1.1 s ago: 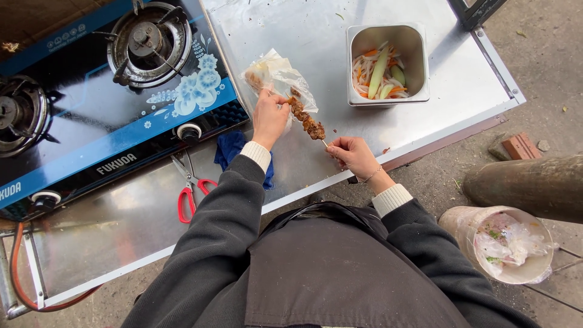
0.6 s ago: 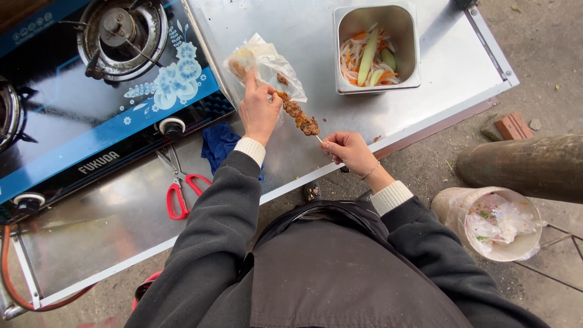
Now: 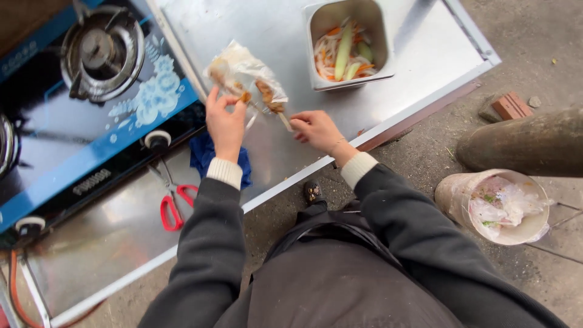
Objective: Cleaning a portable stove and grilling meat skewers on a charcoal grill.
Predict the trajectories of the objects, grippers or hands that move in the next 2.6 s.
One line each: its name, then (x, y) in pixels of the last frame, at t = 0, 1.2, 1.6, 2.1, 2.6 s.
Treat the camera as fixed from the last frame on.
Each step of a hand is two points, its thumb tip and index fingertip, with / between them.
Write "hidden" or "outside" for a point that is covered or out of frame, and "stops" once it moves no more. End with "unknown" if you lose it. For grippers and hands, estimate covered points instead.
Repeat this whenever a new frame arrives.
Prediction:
small piece of grilled meat: (245, 97) outside outside outside outside
left hand: (240, 107)/(239, 104) outside outside outside outside
right hand: (293, 125)/(292, 128) outside outside outside outside

